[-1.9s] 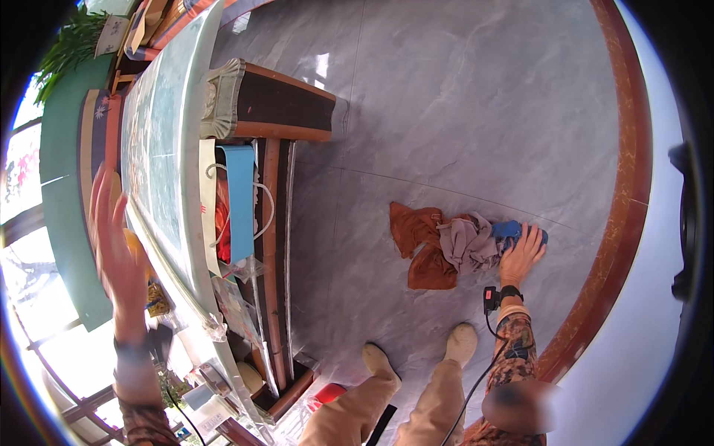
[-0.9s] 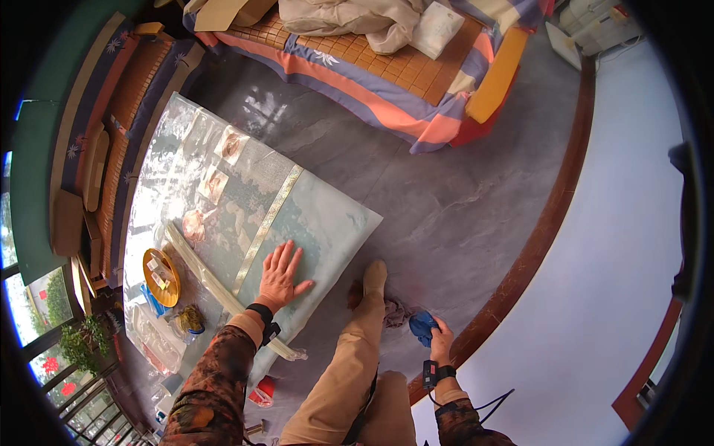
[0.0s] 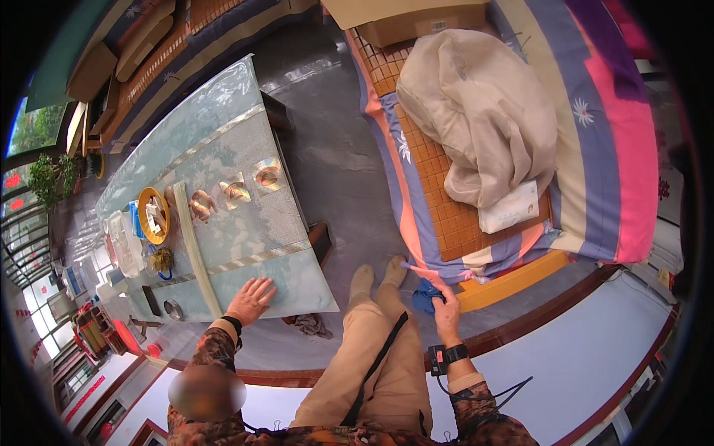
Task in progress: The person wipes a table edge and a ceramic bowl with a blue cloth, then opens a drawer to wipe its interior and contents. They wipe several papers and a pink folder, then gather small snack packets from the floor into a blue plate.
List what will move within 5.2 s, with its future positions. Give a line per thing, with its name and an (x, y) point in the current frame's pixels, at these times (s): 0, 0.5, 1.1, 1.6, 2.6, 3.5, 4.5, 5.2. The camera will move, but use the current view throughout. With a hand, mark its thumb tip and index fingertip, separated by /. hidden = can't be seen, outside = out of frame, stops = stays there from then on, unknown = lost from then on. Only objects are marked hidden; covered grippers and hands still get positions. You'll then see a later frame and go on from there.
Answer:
blue cloth: (424, 298) (431, 203) (325, 78) (197, 128) (188, 140) stops
left hand: (268, 309)/(274, 288) (276, 266)/(274, 238) (247, 148)/(228, 142) (252, 151)/(238, 146) (260, 148)/(254, 143) (219, 131)/(208, 147) (159, 141)/(162, 163) (180, 84)/(172, 99)
right hand: (434, 298)/(431, 285) (436, 204)/(441, 177) (319, 65)/(323, 57) (195, 106)/(187, 102) (186, 47)/(176, 46) (191, 51)/(181, 50) (209, 133)/(204, 120) (210, 132)/(206, 134)

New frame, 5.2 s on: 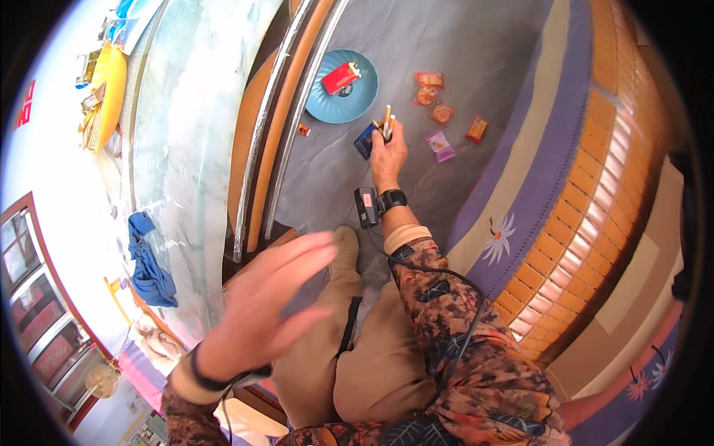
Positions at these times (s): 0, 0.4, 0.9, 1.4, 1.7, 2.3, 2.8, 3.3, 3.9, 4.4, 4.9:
dark blue cigarette pack: (368, 139) (356, 114) (346, 138) (340, 139) (350, 130) (341, 85) stops
yellow lighter: (303, 130) (303, 130) (303, 130) (303, 130) (303, 130) (299, 129) (306, 139) (326, 106) (352, 100) stops
orange rectangular snack packet: (428, 79) (428, 79) (428, 79) (428, 79) (428, 79) (428, 79) (428, 79) (428, 76) (407, 87) (341, 106) (341, 106)
red round-cracker snack packet: (426, 96) (426, 96) (426, 96) (426, 96) (426, 96) (426, 96) (426, 96) (426, 96) (426, 96) (410, 96) (320, 101)
left hand: (319, 310)/(319, 255) (348, 166)/(315, 119) (347, 137)/(340, 123) (355, 145)/(335, 127) (358, 138)/(336, 121) (319, 139)/(305, 127) (313, 153)/(306, 151) (329, 128)/(325, 125) (341, 132)/(327, 122) (355, 133)/(347, 119) (359, 134)/(339, 117)
right hand: (375, 133)/(386, 120) (357, 120)/(356, 103) (342, 146)/(339, 129) (353, 144)/(352, 121) (355, 143)/(356, 130) (393, 116)/(410, 106) (421, 99)/(442, 88) (422, 91)/(436, 77) (400, 91)/(411, 84) (394, 107)/(412, 88) (436, 152)/(452, 146)

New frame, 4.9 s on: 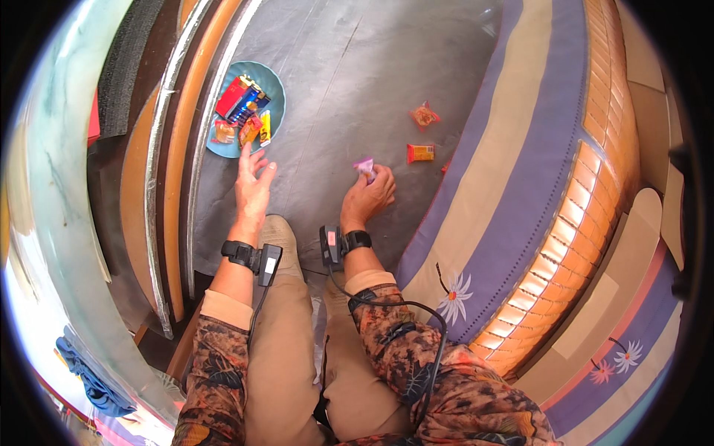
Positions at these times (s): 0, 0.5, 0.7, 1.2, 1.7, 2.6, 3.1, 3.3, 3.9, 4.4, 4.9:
blue plate: (242, 109) (242, 109) (242, 109) (242, 109) (242, 109) (242, 109) (242, 109) (249, 113) (286, 128) (242, 154) (126, 205)
red cigarette pack: (232, 96) (232, 96) (232, 96) (232, 96) (232, 96) (232, 96) (232, 96) (232, 96) (301, 90) (238, 99) (103, 162)
dark blue cigarette pack: (247, 106) (247, 106) (247, 106) (247, 106) (247, 106) (247, 106) (247, 106) (247, 106) (311, 117) (257, 145) (120, 204)
yellow lighter: (264, 127) (264, 127) (264, 127) (264, 127) (264, 127) (264, 127) (264, 127) (264, 127) (302, 177) (268, 233) (168, 265)
orange rectangular snack packet: (250, 129) (250, 129) (250, 129) (250, 129) (250, 129) (250, 129) (250, 129) (250, 129) (287, 161) (243, 212) (148, 245)
red round-cracker snack packet: (224, 132) (224, 132) (224, 132) (224, 132) (224, 132) (224, 132) (224, 132) (224, 132) (249, 133) (182, 171) hidden
red round-cracker snack packet: (424, 115) (424, 115) (424, 115) (417, 117) (379, 106) (300, 92) (339, 69) (259, 85) (257, 78) (173, 99) (84, 178)
purple snack packet: (366, 168) (396, 139) (310, 115) (275, 115) (275, 115) (275, 115) (275, 115) (275, 115) (337, 155) (313, 193) (162, 226)
orange rectangular snack packet: (421, 153) (377, 153) (295, 137) (241, 139) (241, 139) (241, 139) (241, 139) (241, 139) (265, 164) (216, 216) (137, 250)
orange rectangular snack packet: (445, 167) (445, 167) (445, 167) (445, 167) (404, 157) (320, 141) (324, 101) (263, 119) (278, 111) (206, 149) (95, 213)
left hand: (272, 163)/(249, 142) (272, 171)/(251, 150) (271, 169)/(250, 149) (269, 171)/(250, 151) (262, 175)/(247, 153) (257, 157)/(254, 149) (236, 157)/(232, 162) (244, 150)/(243, 151) (258, 184)/(260, 165) (216, 244)/(205, 204) (146, 273)/(141, 254)
right hand: (363, 171)/(381, 163) (389, 142)/(401, 143) (314, 123)/(328, 114) (415, 112)/(424, 115) (460, 139)/(460, 147) (329, 115)/(332, 92) (330, 72)/(342, 71) (277, 79)/(296, 68) (330, 105)/(331, 105) (286, 111)/(298, 109) (147, 198)/(152, 124)

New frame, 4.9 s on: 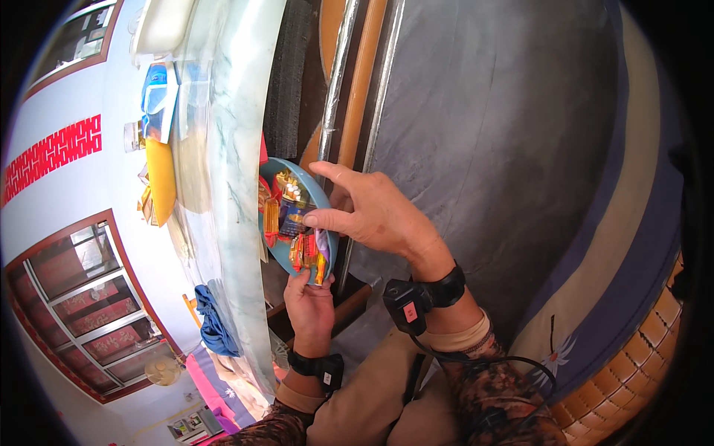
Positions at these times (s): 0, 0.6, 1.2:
left hand: (302, 269)/(302, 255) (294, 273)/(302, 257) (243, 323)/(211, 310)
right hand: (311, 220)/(320, 171) (342, 193)/(342, 181) (477, 272)/(481, 273)

